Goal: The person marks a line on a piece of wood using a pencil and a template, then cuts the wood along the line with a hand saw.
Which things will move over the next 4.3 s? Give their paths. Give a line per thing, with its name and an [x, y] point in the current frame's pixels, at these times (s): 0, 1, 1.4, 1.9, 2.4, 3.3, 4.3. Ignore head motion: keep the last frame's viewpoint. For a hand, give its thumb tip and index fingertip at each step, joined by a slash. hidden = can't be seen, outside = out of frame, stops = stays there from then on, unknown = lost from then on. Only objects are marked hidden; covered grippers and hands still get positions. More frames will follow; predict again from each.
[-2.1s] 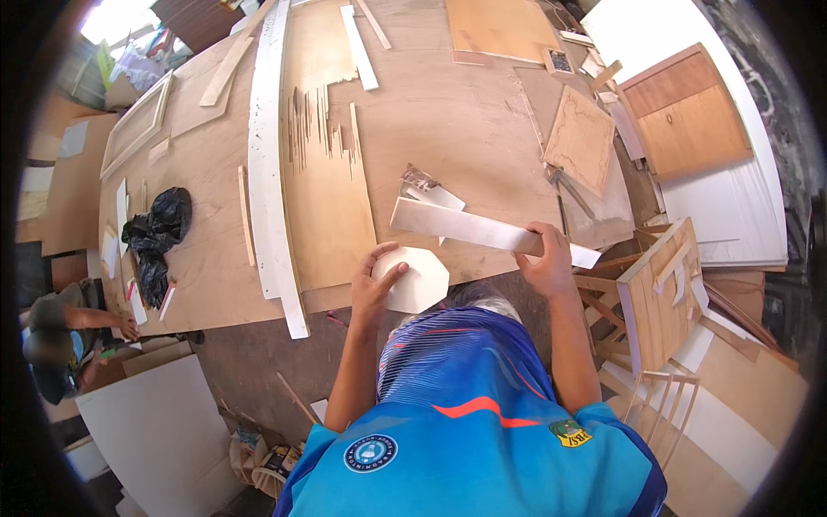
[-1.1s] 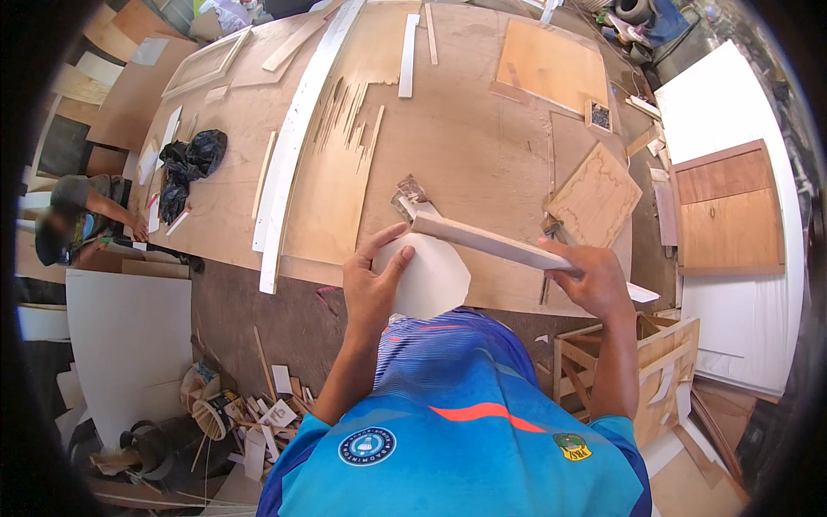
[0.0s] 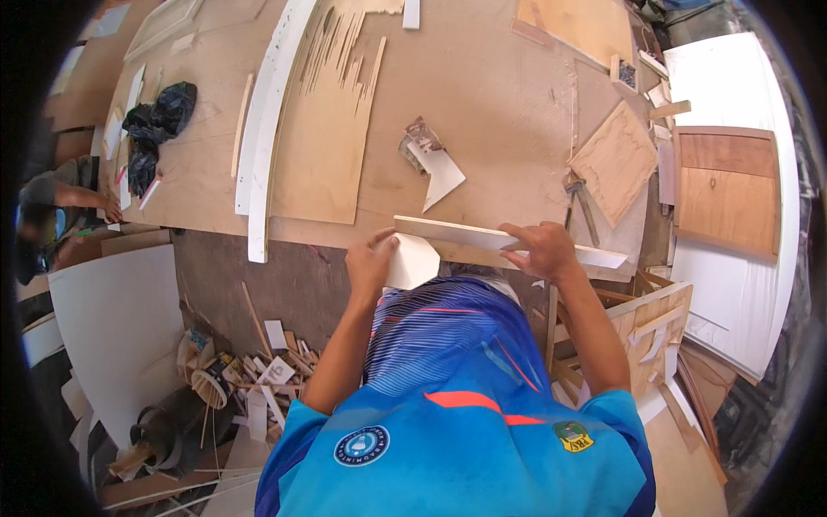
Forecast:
white octagonal wooden template: [408, 261] [398, 268] [402, 272] [400, 272] [400, 271] [389, 266] [401, 263]
long plywood strip: [509, 242] [480, 242] [478, 243] [477, 242] [478, 240] [489, 233] [477, 230]
dark green pencil: [569, 216] [569, 216] [569, 216] [569, 216] [569, 216] [569, 216] [555, 206]
left hand: [395, 241]/[391, 232] [387, 250]/[383, 250] [389, 255]/[385, 254] [385, 255]/[382, 253] [386, 252]/[382, 252] [377, 249]/[377, 248] [385, 250]/[382, 248]
right hand: [508, 254]/[501, 225] [480, 256]/[475, 231] [481, 254]/[474, 230] [481, 254]/[473, 228] [479, 253]/[470, 227] [497, 234]/[498, 210] [555, 198]/[557, 190]

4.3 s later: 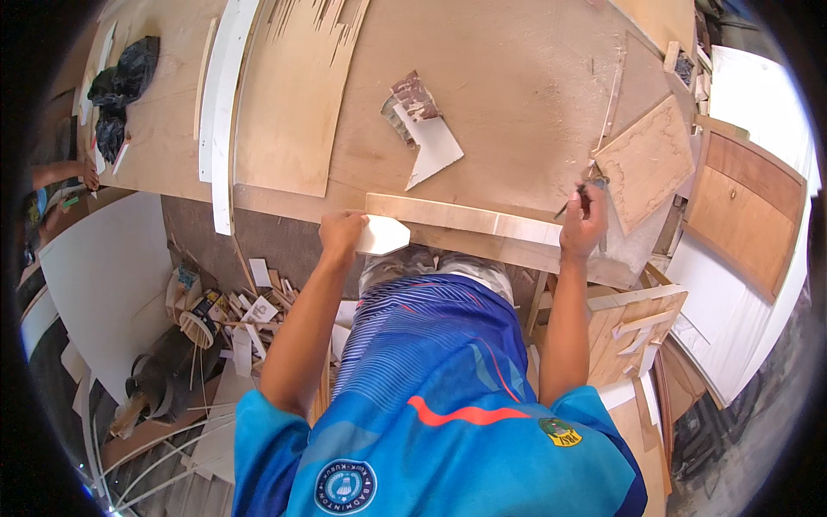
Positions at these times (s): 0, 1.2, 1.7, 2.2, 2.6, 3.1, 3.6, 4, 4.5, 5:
white octagonal wooden template: [380, 234] [383, 248] stops
dark green pencil: [567, 206] [439, 238] [439, 235] [436, 235] [436, 231] stops
right hand: [569, 194]/[574, 185] [416, 235]/[417, 227] [412, 232]/[412, 223] [409, 232]/[411, 224] [406, 229]/[410, 221] stops

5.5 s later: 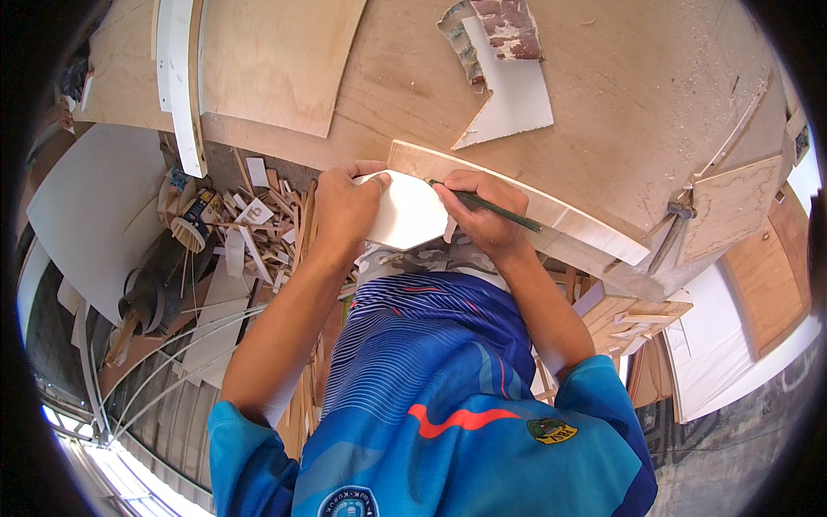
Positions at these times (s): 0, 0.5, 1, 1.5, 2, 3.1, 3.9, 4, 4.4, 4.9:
white octagonal wooden template: [404, 209] [405, 209] [405, 209] [405, 207] [409, 209] [431, 211] stops
dark green pencil: [485, 206] [484, 205] [504, 195] [499, 197] [502, 198] [516, 196] [516, 210] stops
left hand: [383, 177]/[379, 172] [385, 177]/[380, 171] [385, 177]/[381, 171] [382, 176]/[379, 171] [380, 185]/[374, 177] [389, 202]/[376, 183] stops
right hand: [438, 190]/[451, 186] [438, 191]/[451, 187] [451, 184]/[465, 175] [451, 181]/[465, 173] [457, 185]/[463, 173] [476, 188]/[471, 178] [476, 202]/[479, 196] stops

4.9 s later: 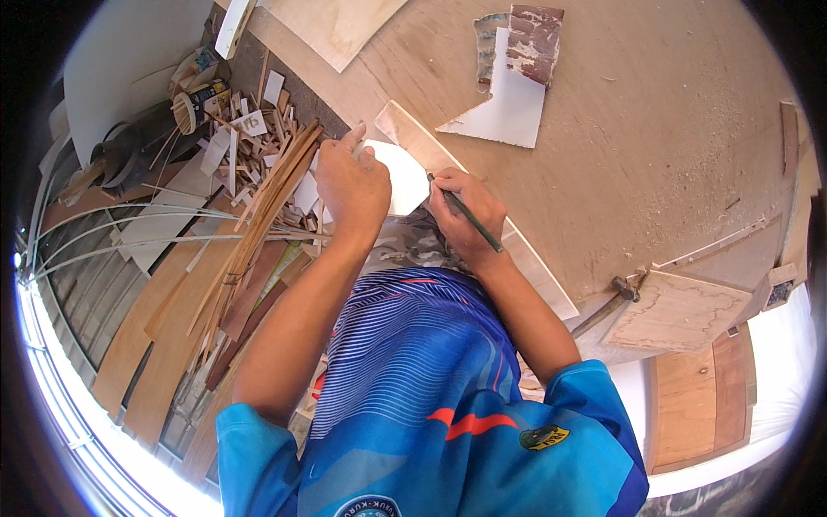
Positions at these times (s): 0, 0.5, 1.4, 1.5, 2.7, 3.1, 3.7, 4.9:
white octagonal wooden template: [397, 177] [395, 178] [395, 183] [397, 183] [401, 197] [409, 202] stops
dark green pencil: [467, 213] [467, 215] [512, 232] [524, 228] [470, 184] [480, 191] [535, 223] [479, 233]
left hand: [366, 152]/[359, 130] [366, 152]/[359, 131] [364, 162]/[354, 134] [363, 163]/[354, 136] [374, 186]/[360, 159] [387, 196]/[373, 167] [390, 196]/[372, 167] [394, 200]/[375, 171]
right hand: [436, 188]/[443, 184] [437, 189]/[444, 185] [472, 204]/[463, 198] [482, 207]/[467, 203] [432, 201]/[431, 227] [447, 212]/[437, 229] [500, 214]/[476, 214] [448, 203]/[454, 199]

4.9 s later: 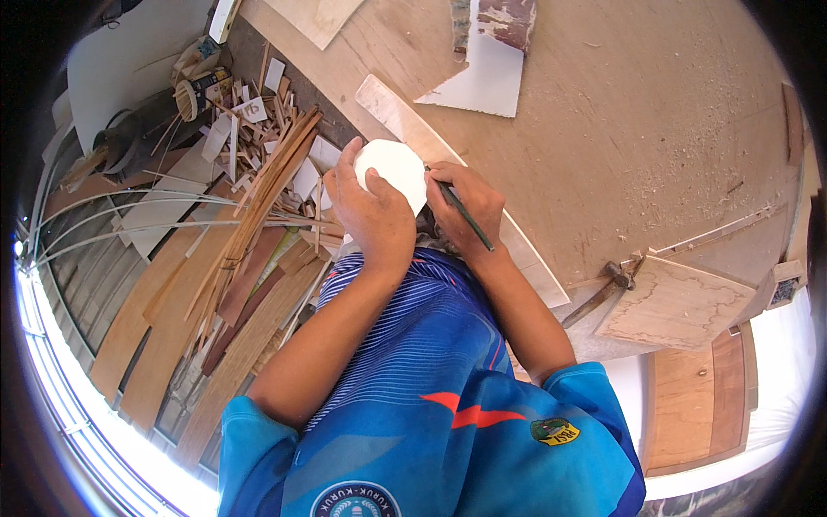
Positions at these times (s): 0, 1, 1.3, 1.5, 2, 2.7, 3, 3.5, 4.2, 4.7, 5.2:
white octagonal wooden template: [392, 176] [393, 177] [393, 177] [393, 178] [391, 180] [393, 185] [394, 187] [396, 188] [399, 194] [406, 199] [416, 204]
dark green pencil: [461, 209] [461, 212] [506, 214] [491, 194] [463, 178] [476, 188] [478, 192] [483, 192] [485, 189] [489, 186] [541, 210]
left hand: [372, 173]/[354, 144] [371, 174]/[354, 144] [370, 174]/[353, 143] [372, 174]/[350, 139] [370, 179]/[349, 143] [377, 172]/[375, 139] [382, 169]/[384, 141] [387, 163]/[397, 145] [391, 164]/[401, 149] [394, 169]/[401, 153] [398, 174]/[396, 156]
right hand: [430, 178]/[436, 174] [431, 179]/[436, 176] [453, 181]/[456, 179] [473, 192]/[465, 192] [419, 188]/[414, 216] [424, 188]/[418, 206] [424, 188]/[418, 205] [426, 188]/[422, 205] [432, 186]/[427, 206] [443, 183]/[429, 199] [497, 211]/[493, 219]

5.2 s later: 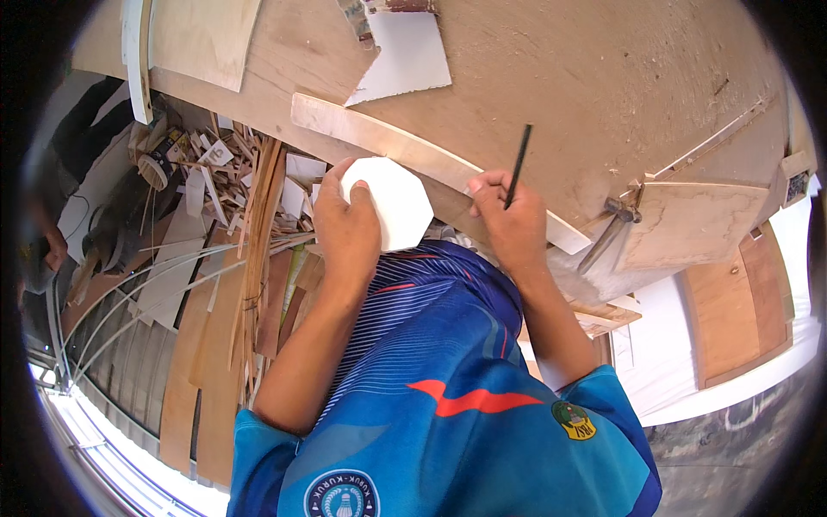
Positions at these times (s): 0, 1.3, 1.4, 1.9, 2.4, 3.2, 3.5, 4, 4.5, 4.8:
dark green pencil: [518, 167] [557, 162] [562, 169] [498, 201] [483, 208] [482, 208] [482, 209] [480, 213] [480, 213] [489, 208]
left hand: [358, 181]/[351, 162] [370, 190]/[349, 167] stops
right hand: [471, 184]/[472, 191] [515, 169]/[505, 180] [518, 166]/[500, 178] [452, 182]/[454, 175] [444, 189]/[445, 183] stops

